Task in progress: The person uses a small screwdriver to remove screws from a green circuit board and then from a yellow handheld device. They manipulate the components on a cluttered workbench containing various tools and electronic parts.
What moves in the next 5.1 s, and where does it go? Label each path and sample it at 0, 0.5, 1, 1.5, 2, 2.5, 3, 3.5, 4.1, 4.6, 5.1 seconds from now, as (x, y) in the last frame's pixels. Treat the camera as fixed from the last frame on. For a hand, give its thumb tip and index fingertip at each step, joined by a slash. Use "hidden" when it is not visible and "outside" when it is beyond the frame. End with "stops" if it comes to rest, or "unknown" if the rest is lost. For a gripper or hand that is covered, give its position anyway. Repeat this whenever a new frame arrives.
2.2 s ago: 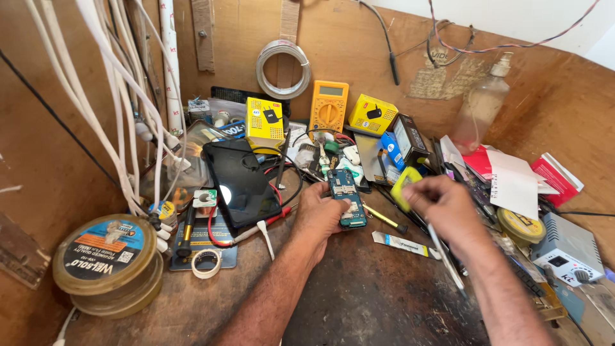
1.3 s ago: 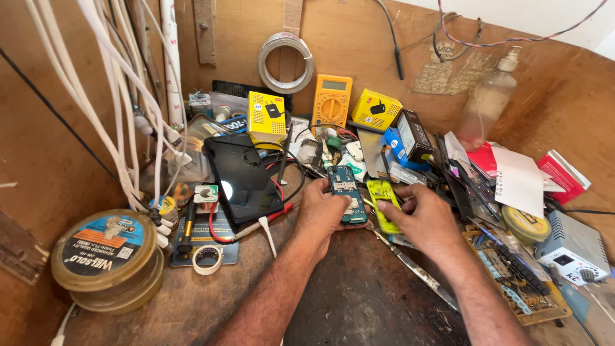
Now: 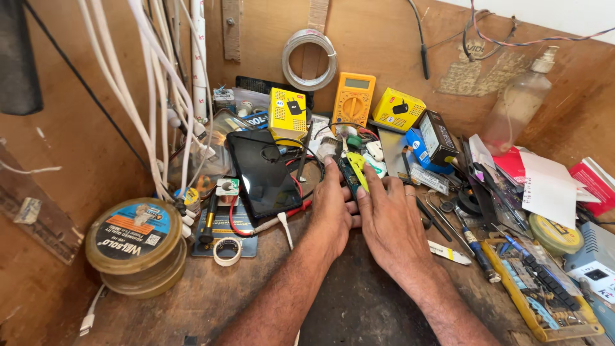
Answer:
yellow phone housing: (359, 173) (358, 181) (361, 184) (355, 182) (367, 183) (380, 193) (378, 204) (376, 209) (384, 203) (385, 208) (393, 194)
left hand: (326, 162)/(360, 169) (329, 161)/(355, 173) (345, 170)/(359, 174) (350, 175)/(352, 168) (360, 180)/(362, 173) (364, 172)/(355, 152) (370, 192)/(369, 185) (372, 196)/(372, 189) (370, 188)/(368, 178) (369, 183)/(363, 177) (386, 198)/(382, 186)
right hand: (363, 195)/(369, 168) (358, 204)/(372, 172) (368, 198)/(380, 179) (391, 217)/(397, 201) (386, 191)/(383, 189) (397, 201)/(396, 189) (396, 202)/(392, 194) (384, 201)/(380, 200) (392, 193)/(391, 194) (396, 194)/(391, 196) (400, 194)/(397, 195)

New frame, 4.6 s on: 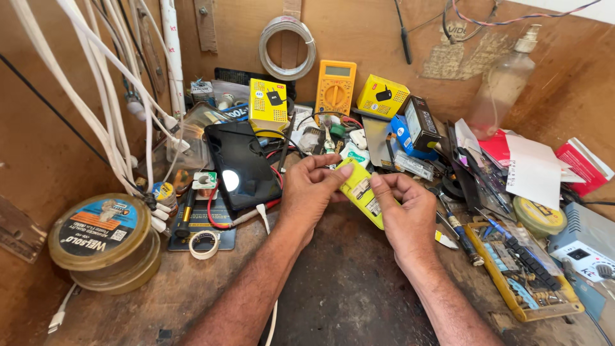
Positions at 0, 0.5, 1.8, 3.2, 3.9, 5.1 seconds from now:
yellow phone housing: (363, 193) (371, 178) (378, 184) (369, 187) (366, 173) (337, 166)
left hand: (346, 168)/(341, 162) (363, 183)/(360, 170) (357, 178)/(358, 173) (351, 182)/(359, 171) (358, 184)/(362, 180) (337, 167)/(337, 160)
right hand: (374, 178)/(370, 181) (378, 178)/(376, 179) (388, 167)/(390, 162) (371, 177)/(373, 173) (381, 169)/(387, 152) (348, 191)/(361, 205)

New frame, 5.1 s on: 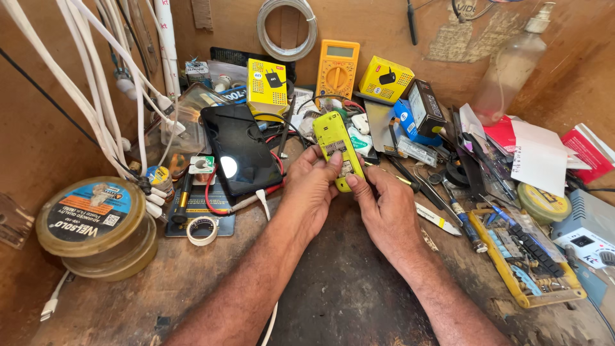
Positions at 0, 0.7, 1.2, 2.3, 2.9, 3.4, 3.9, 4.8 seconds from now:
yellow phone housing: (338, 152) (338, 154) (334, 159) (359, 189) (359, 186) (360, 180) (360, 170) (336, 175)
left hand: (338, 153)/(338, 146) (341, 142)/(340, 140) (341, 146)/(341, 140) (365, 180)/(362, 174) (359, 174)/(360, 174) (344, 166)/(348, 160) (344, 155)/(339, 148) (335, 150)/(322, 137)
right hand: (350, 178)/(363, 192) (347, 178)/(367, 190) (345, 182)/(361, 186) (362, 190)/(368, 183) (360, 187)/(367, 181) (360, 176)/(369, 167) (371, 163)/(373, 159) (404, 161)/(405, 166)

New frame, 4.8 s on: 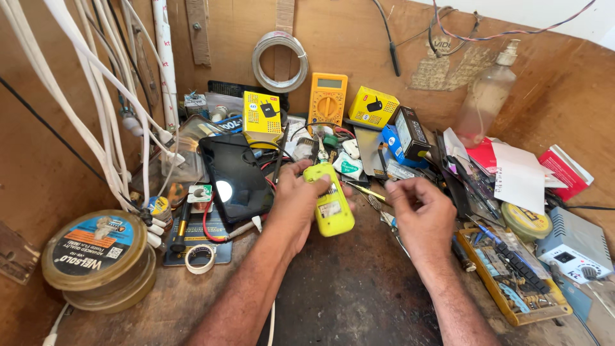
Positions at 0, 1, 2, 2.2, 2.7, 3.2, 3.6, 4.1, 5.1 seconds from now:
yellow phone housing: (329, 199) (329, 214) (327, 218) stops
small gold screwdriver with black cap: (371, 193) (371, 193) (371, 193) (371, 193) (371, 193) (369, 188) (372, 186) (363, 166) (340, 169)
left hand: (326, 176)/(314, 163) (339, 196)/(335, 184) (340, 192)/(338, 182) (337, 192)/(340, 185) (337, 194)/(338, 186) (336, 192)/(334, 185) (336, 192)/(336, 190) stops
right hand: (391, 184)/(393, 189) (362, 203)/(370, 201) (336, 178)/(335, 181) (349, 179)/(343, 175) (398, 188)/(398, 184) (394, 201)/(401, 201) (392, 182)/(397, 174) (372, 167)/(394, 140) (352, 170)/(379, 134)

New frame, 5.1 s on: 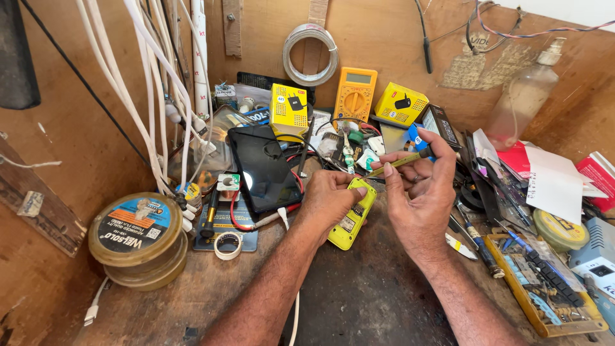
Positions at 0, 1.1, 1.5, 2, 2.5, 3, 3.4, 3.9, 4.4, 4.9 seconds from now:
small gold screwdriver with black cap: (402, 161) (394, 157) (391, 158) (395, 154) (391, 154) stops
right hand: (387, 167)/(419, 132) (381, 165)/(392, 139) (379, 163)/(392, 142) (372, 161)/(394, 134) (372, 163)/(391, 142) (368, 161)/(392, 141) (368, 158)/(393, 140) (366, 164)/(391, 145) stops

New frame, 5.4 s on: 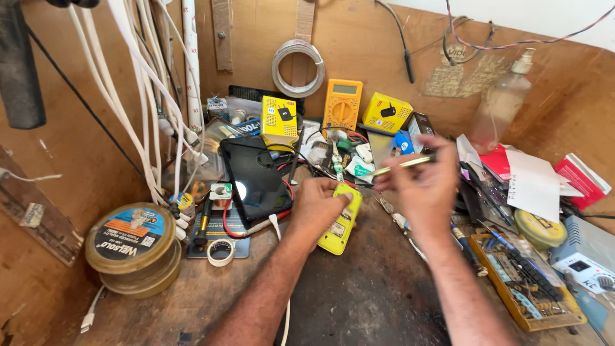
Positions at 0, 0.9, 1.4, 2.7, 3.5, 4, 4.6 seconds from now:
yellow phone housing: (339, 219) (355, 217) (358, 220) (365, 225) stops
small gold screwdriver with black cap: (406, 164) (422, 199) (404, 203) (397, 188) (366, 189) (399, 174) (382, 185)
left hand: (350, 194)/(347, 190) (355, 189)/(354, 190) (357, 193)/(355, 193) (357, 201)/(354, 193) stops
right hand: (391, 158)/(416, 140) (403, 204)/(419, 192) (392, 209)/(396, 199) (389, 193)/(398, 194) (358, 195)/(367, 188) (385, 178)/(378, 177) (363, 193)/(370, 191)

